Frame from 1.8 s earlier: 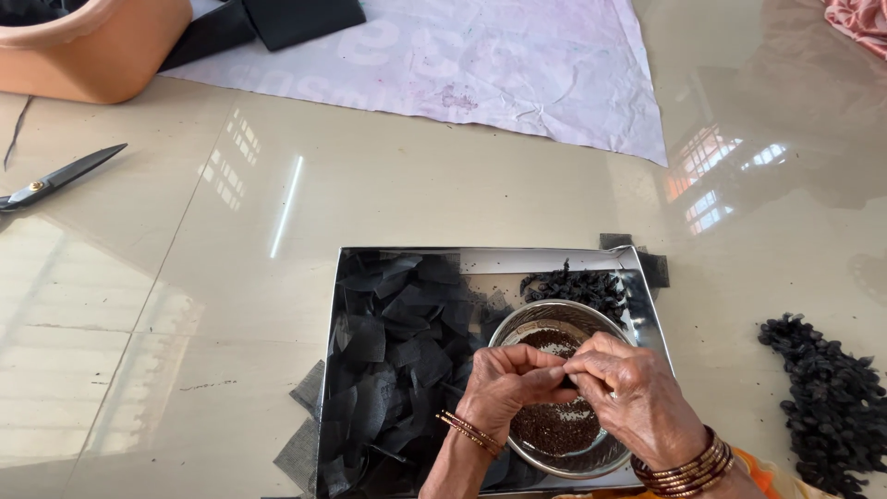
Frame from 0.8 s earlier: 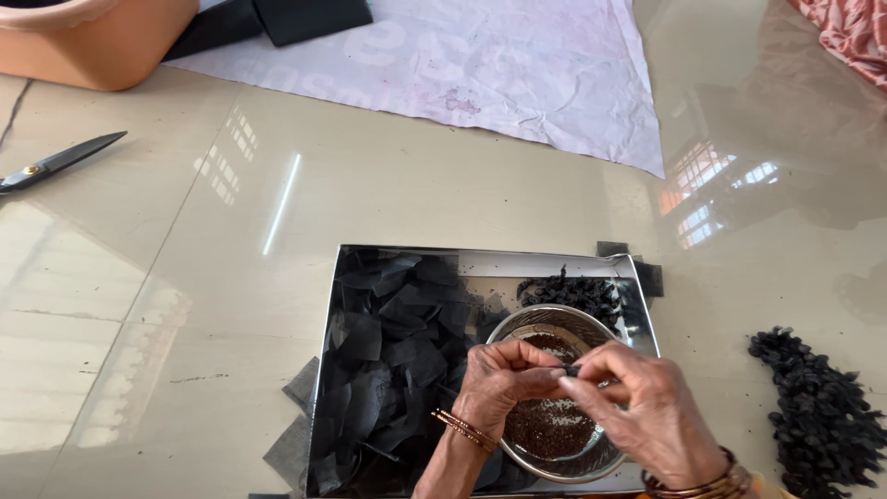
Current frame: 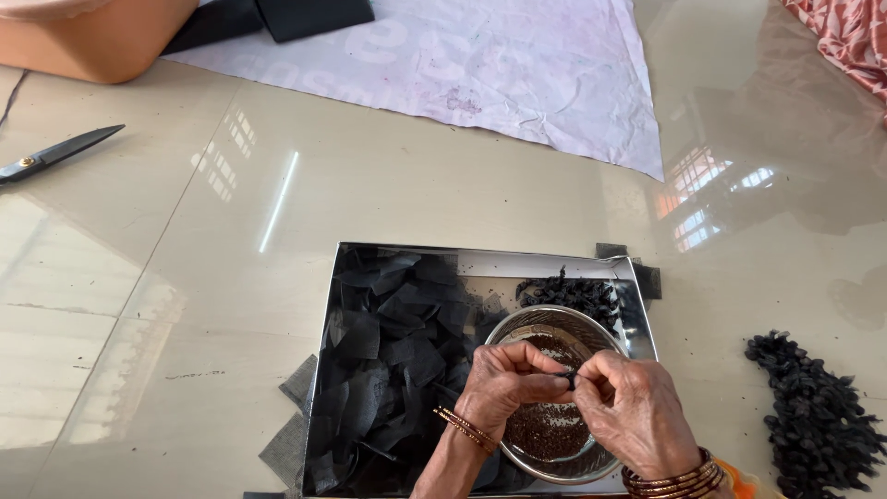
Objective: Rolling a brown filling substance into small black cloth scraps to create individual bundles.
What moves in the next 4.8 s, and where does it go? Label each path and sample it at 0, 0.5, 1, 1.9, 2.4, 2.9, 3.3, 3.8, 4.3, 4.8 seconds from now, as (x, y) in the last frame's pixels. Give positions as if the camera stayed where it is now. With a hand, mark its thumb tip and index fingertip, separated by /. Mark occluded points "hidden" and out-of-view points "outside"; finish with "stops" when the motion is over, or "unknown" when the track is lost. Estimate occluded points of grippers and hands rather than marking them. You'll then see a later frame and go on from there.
small black cloth scrap: (571, 378) (562, 372) (576, 383) (586, 403) (592, 415) (575, 380) (577, 397) (582, 394) (581, 389) (577, 397)
left hand: (560, 382)/(559, 371) (549, 369)/(550, 362) (562, 380)/(567, 372) (569, 392)/(570, 385) (572, 412)/(578, 402) (560, 382)/(566, 381) (569, 398)/(567, 396) (574, 397)/(580, 389) (578, 397)/(578, 381) (559, 387)/(560, 384)
right hand: (574, 379)/(587, 377) (581, 401)/(546, 370) (598, 399)/(571, 351) (621, 411)/(587, 374) (609, 431)/(627, 428) (592, 373)/(603, 405) (618, 416)/(583, 379) (597, 390)/(607, 413) (596, 382)/(607, 403) (587, 418)/(568, 374)

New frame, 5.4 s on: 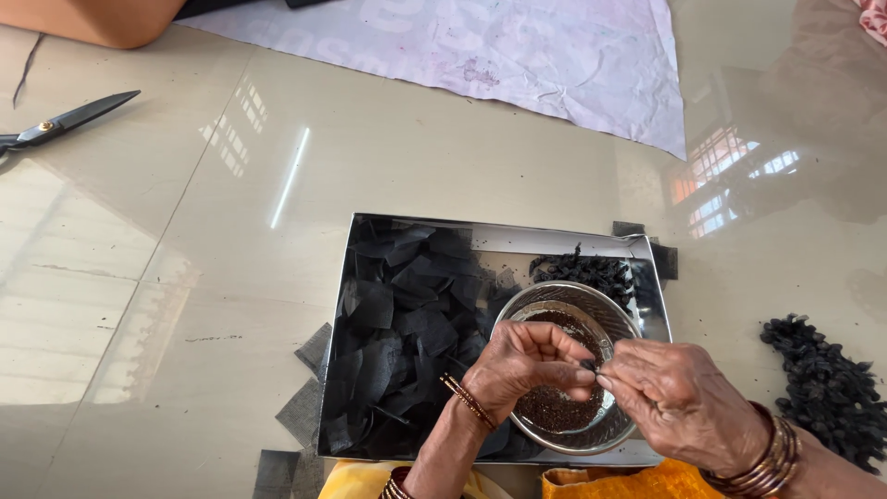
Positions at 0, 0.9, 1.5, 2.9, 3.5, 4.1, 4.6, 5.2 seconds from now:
small black cloth scrap: (589, 367) (599, 371) (590, 375) (607, 383) (600, 363) (603, 387) (609, 381) (613, 386)
left hand: (583, 372)/(583, 358) (589, 369)/(592, 361) (579, 362)/(580, 364) (597, 393)/(601, 389) (583, 363)/(584, 369) (604, 403)/(606, 398) (596, 382)/(596, 375) (597, 387)/(598, 387)
right hand: (604, 384)/(605, 381) (606, 368)/(616, 393) (613, 397)/(589, 346) (636, 399)/(620, 386) (599, 393)/(596, 352) (609, 395)/(622, 394) (622, 396)/(619, 384) (616, 397)/(628, 389)

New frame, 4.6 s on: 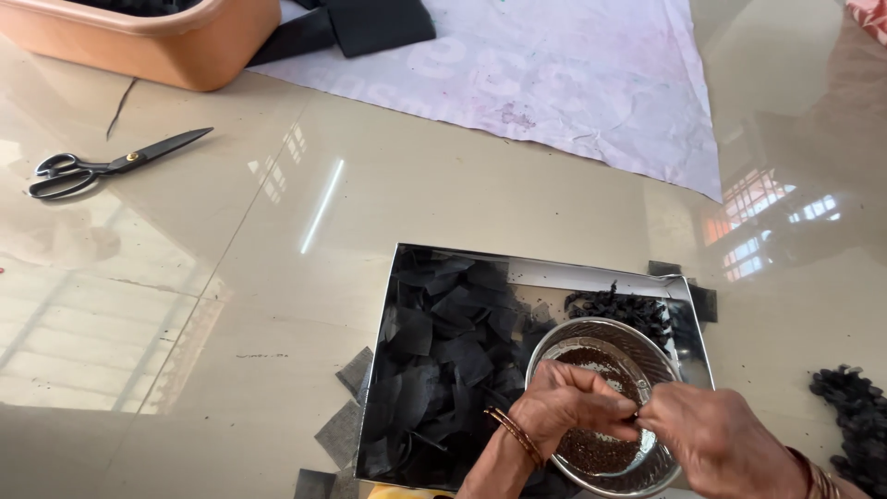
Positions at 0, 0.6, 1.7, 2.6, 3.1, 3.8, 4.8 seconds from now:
small black cloth scrap: (636, 414) (640, 419) (615, 399) (566, 303) hidden hidden hidden
left hand: (622, 415)/(622, 407) (622, 419)/(624, 419) (597, 411)/(609, 412) (430, 345)/(419, 333) (399, 329)/(404, 330) (561, 385)/(558, 364) (472, 327)/(461, 323)
right hand: (650, 431)/(647, 418) (644, 432)/(658, 425) (618, 395)/(622, 410) (563, 292)/(578, 298) (635, 396)/(635, 394) (613, 430)/(594, 428) (601, 435)/(589, 428)

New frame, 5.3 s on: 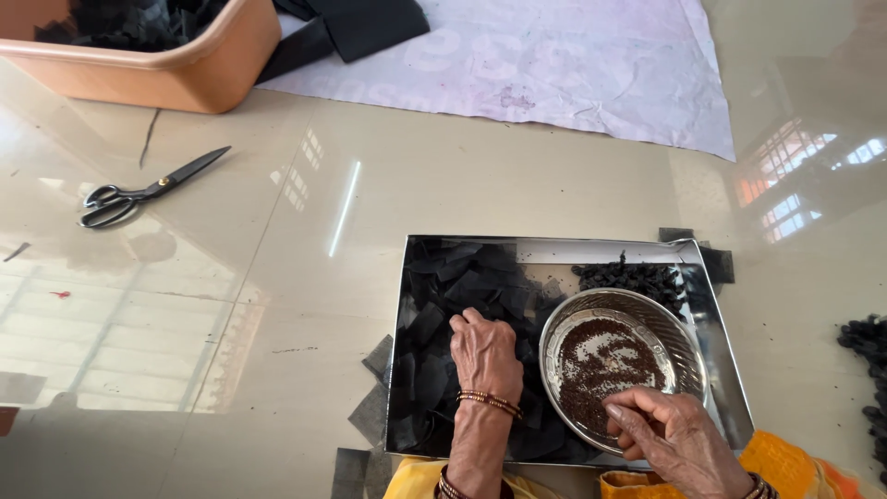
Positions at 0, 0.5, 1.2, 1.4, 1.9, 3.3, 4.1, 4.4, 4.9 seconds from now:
small black cloth scrap: hidden (474, 317) (538, 346) (554, 344) (582, 356) (610, 382) (608, 384) (610, 379) (606, 388)
left hand: (502, 361)/(496, 340) (461, 306)/(469, 314) (521, 316)/(528, 325) (539, 314)/(545, 321) (573, 345)/(575, 338) (588, 376)/(592, 372) (592, 370)/(583, 370) (587, 369)/(580, 370) (586, 377)/(589, 373)
right hand: (612, 411)/(601, 402) (650, 387)/(627, 395) (613, 443)/(586, 417) (603, 438)/(596, 427) (625, 387)/(630, 394) (628, 373)/(616, 367) (636, 375)/(631, 359) (643, 363)/(627, 362) (626, 383)/(620, 374)

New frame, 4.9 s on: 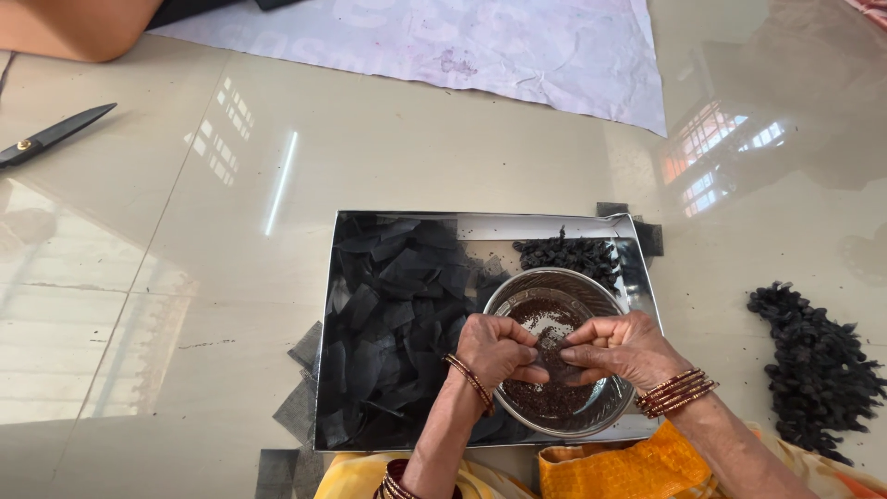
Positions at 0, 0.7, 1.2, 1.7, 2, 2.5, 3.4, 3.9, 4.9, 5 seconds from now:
small black cloth scrap: (552, 360) (552, 359) (562, 343) (563, 337) (560, 342) (547, 341) (545, 336) (554, 344) (564, 358) (570, 366)
left hand: (533, 350)/(536, 346) (537, 349)/(541, 347) (540, 344)/(547, 331) (548, 334)/(546, 328) (547, 340)/(546, 337) (531, 343)/(537, 336) (542, 325)/(546, 339) (547, 348)/(548, 339) (555, 364)/(553, 354) (560, 375)/(559, 363)
right hand: (571, 354)/(565, 345) (572, 352)/(566, 342) (595, 342)/(580, 332) (597, 346)/(575, 334) (578, 356)/(563, 341) (556, 355)/(544, 341) (543, 346)/(542, 341) (556, 342)/(553, 336) (596, 374)/(576, 357) (586, 374)/(586, 364)

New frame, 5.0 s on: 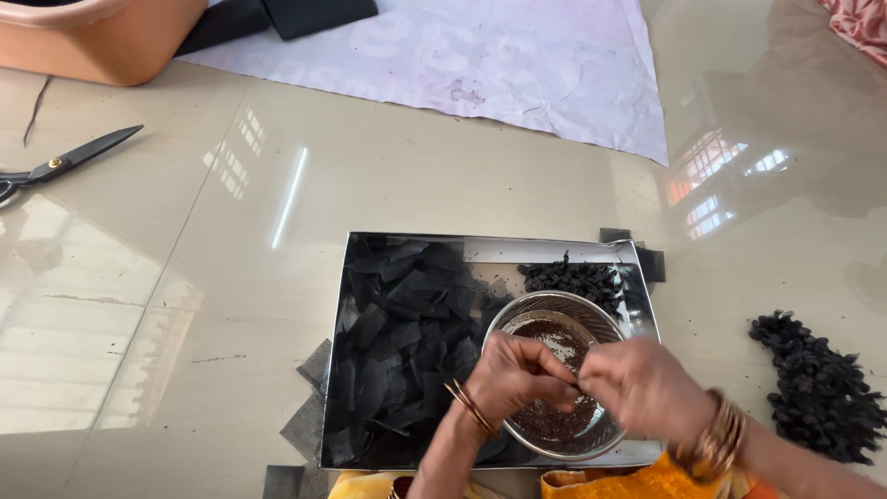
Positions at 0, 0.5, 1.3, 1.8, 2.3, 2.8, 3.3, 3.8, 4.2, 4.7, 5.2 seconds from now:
small black cloth scrap: (578, 384) (586, 385) (598, 386) (597, 389) (595, 392) (584, 385) (591, 386) (585, 389) (578, 385) (580, 381) (594, 395)
left hand: (568, 392)/(567, 380) (563, 377)/(564, 373) (584, 403)/(591, 399) (570, 383)/(570, 383) (579, 393)/(578, 383) (580, 388)/(573, 387) (582, 383)/(578, 380) (571, 379)/(568, 376) (570, 385)/(570, 378) (568, 376)/(569, 370) (585, 408)/(582, 398)
right hand: (594, 393)/(594, 383) (595, 400)/(572, 359) (597, 392)/(611, 411) (607, 407)/(587, 373) (604, 409)/(601, 398) (587, 385)/(600, 394) (597, 398)/(589, 375) (591, 396)/(585, 389) (589, 381)/(594, 383) (606, 402)/(588, 375) (602, 387)/(616, 407)

